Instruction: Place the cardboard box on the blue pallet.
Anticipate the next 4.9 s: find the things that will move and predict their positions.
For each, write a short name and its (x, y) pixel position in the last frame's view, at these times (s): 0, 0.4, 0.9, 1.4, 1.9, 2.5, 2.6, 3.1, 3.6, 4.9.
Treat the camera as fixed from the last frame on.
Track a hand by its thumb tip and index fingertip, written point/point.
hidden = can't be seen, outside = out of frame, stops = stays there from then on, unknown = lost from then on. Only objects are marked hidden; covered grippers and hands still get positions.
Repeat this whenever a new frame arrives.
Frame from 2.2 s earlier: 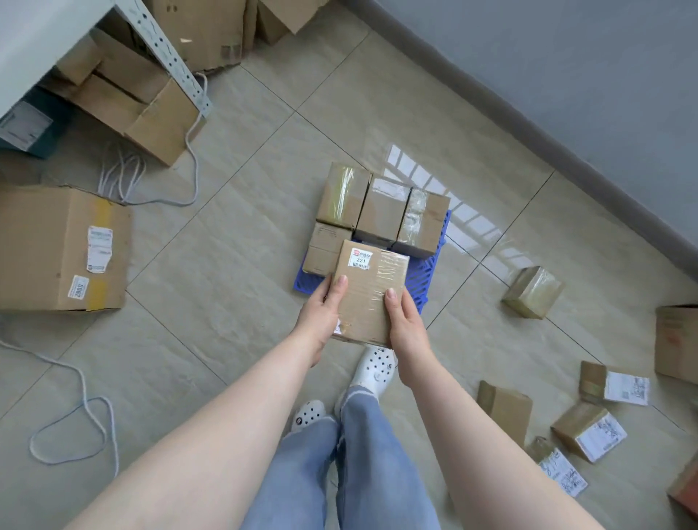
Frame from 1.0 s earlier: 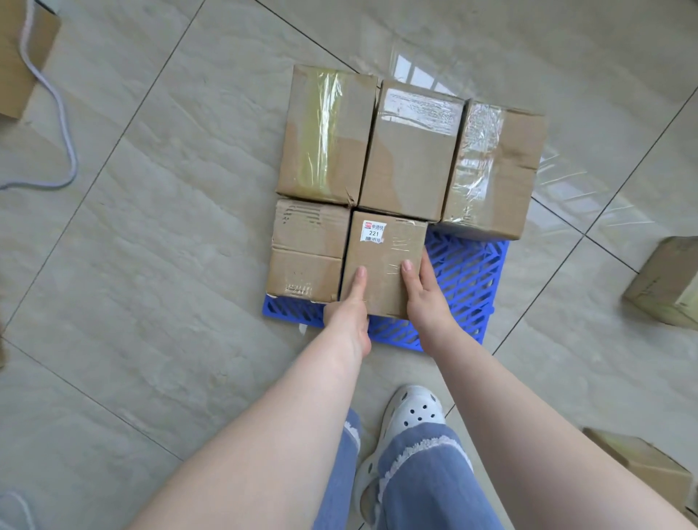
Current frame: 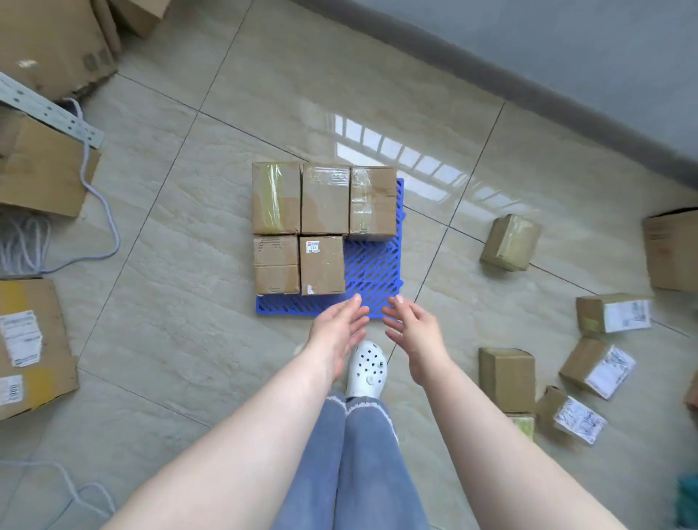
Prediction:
small box wrapped in yellowish tape: (510, 242) (510, 242) (510, 242) (510, 242) (509, 243) (549, 234) (564, 232) (551, 271) (412, 319) (363, 266)
left hand: (360, 298)/(363, 303) (455, 303)/(452, 307) (615, 284)/(610, 287) (592, 223)/(557, 225) (517, 236)/(494, 241) (576, 210)/(537, 235) (598, 204)/(550, 232) (577, 252)/(528, 276) (407, 309)/(400, 325) (358, 267)/(359, 280)
right hand: (396, 300)/(386, 304) (574, 347)/(540, 344) (689, 300)/(652, 303) (631, 239)/(612, 247) (533, 244)/(524, 250) (579, 229)/(554, 233) (595, 228)/(566, 231) (598, 269)/(555, 269) (439, 313)/(414, 315) (374, 261)/(371, 265)

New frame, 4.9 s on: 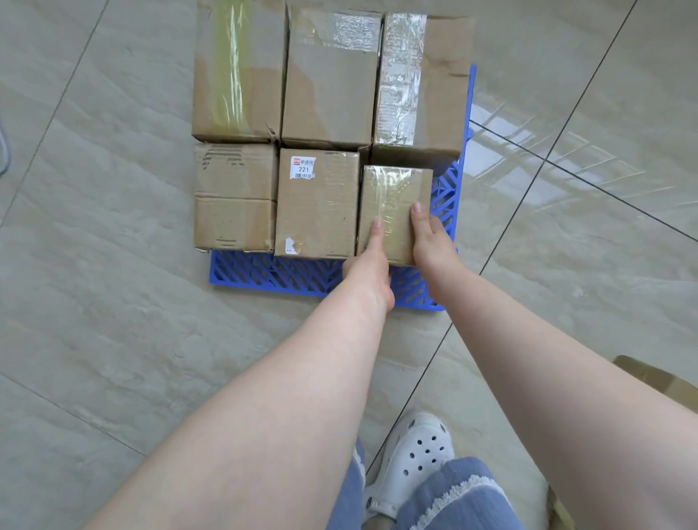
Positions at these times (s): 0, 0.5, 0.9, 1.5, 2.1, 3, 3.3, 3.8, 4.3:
left hand: (386, 211)/(383, 240) (405, 247)/(379, 283) (653, 472)/(592, 447) unknown
right hand: (417, 201)/(409, 213) (459, 233)/(449, 254) outside/(613, 430) unknown

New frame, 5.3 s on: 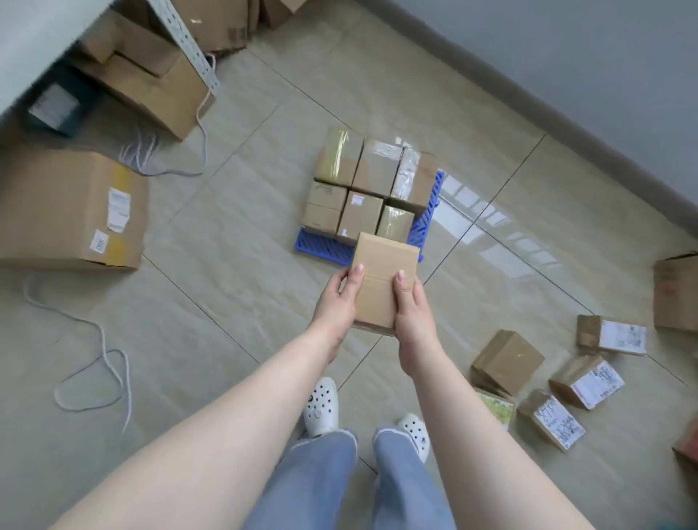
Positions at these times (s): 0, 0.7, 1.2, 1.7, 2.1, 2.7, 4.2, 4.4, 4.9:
plain brown cardboard box: (383, 281) (338, 157) (339, 147) (343, 155) stops
left hand: (363, 267)/(366, 270) (326, 129)/(326, 154) (335, 134)/(330, 142) (336, 146)/(332, 149) (338, 147)/(330, 149) (326, 135)/(320, 147) (554, 353)/(537, 339) outside/(677, 499) outside
right hand: (396, 271)/(394, 265) (347, 143)/(349, 144) (341, 132)/(351, 146) (343, 144)/(352, 152) (343, 144)/(356, 155) (353, 144)/(351, 153) outside outside outside

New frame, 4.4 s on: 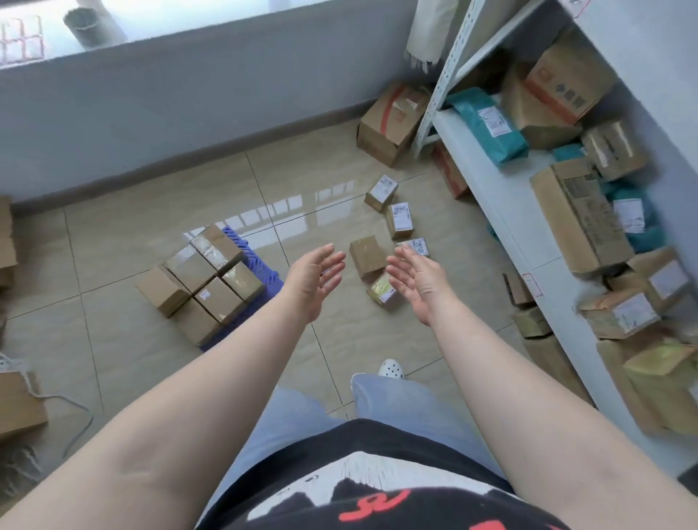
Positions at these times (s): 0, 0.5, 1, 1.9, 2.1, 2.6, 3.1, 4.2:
brown box with clear tape strip: (368, 257) (368, 257) (368, 257) (368, 256) (369, 248) (367, 204) (358, 219) (164, 296)
left hand: (334, 248)/(335, 248) (395, 223)/(396, 225) (382, 197)/(374, 202) (364, 250)/(358, 260) (365, 237)/(356, 250) (360, 197)/(350, 206) (351, 216)/(338, 229) (133, 297)/(145, 304)
right hand: (399, 244)/(393, 252) (459, 209)/(450, 220) (421, 187)/(419, 192) (374, 248)/(376, 250) (373, 236)/(378, 238) (375, 188)/(377, 193) (367, 200)/(366, 203) (139, 277)/(172, 277)

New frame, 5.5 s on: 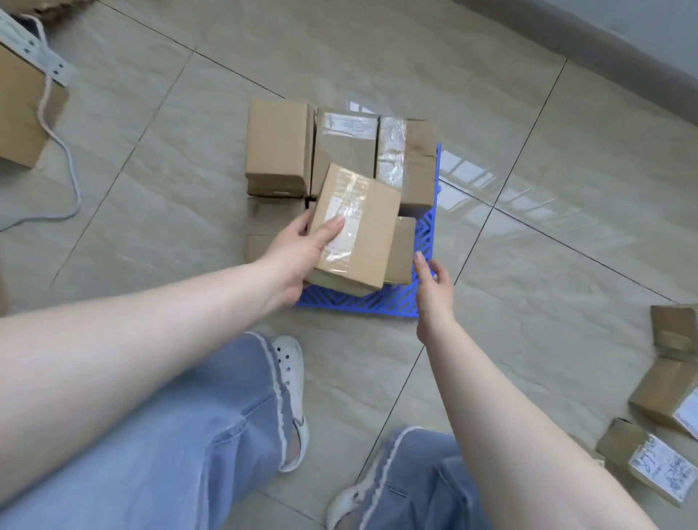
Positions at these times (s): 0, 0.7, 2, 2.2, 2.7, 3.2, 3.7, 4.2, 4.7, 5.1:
small box wrapped in yellowish tape: (401, 249) (395, 248) (338, 154) stops
brown box with clear tape strip: (354, 228) (353, 230) (325, 274) (333, 275) (360, 242) (410, 265) (392, 255) (390, 246) stops
left hand: (342, 222)/(332, 213) (342, 219)/(346, 219) (308, 264)/(308, 258) (316, 262)/(311, 253) (350, 233)/(336, 223) (394, 264)/(390, 288) (379, 258)/(376, 277) (371, 254)/(372, 276) (420, 279)/(412, 296) (617, 372)/(585, 354)
right hand: (417, 253)/(425, 260) (386, 253)/(396, 260) (332, 149)/(361, 167) (333, 148)/(356, 165) (404, 186)/(405, 208) (422, 247)/(417, 264) (406, 236)/(399, 246) (401, 234)/(405, 243) (433, 274)/(434, 282) (655, 426)/(628, 411)

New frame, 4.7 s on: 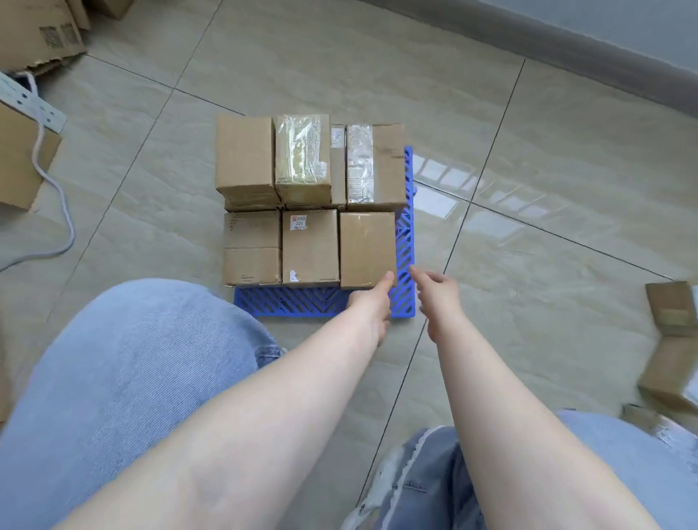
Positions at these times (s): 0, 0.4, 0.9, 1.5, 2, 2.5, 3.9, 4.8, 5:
small box with yellow-green label: hidden (575, 466) (575, 466) (575, 466) (575, 466) (575, 472) outside (358, 143) (361, 150)
left hand: (394, 272)/(390, 291) (552, 318)/(527, 308) unknown
right hand: (408, 266)/(412, 276) (610, 376)/(588, 367) unknown

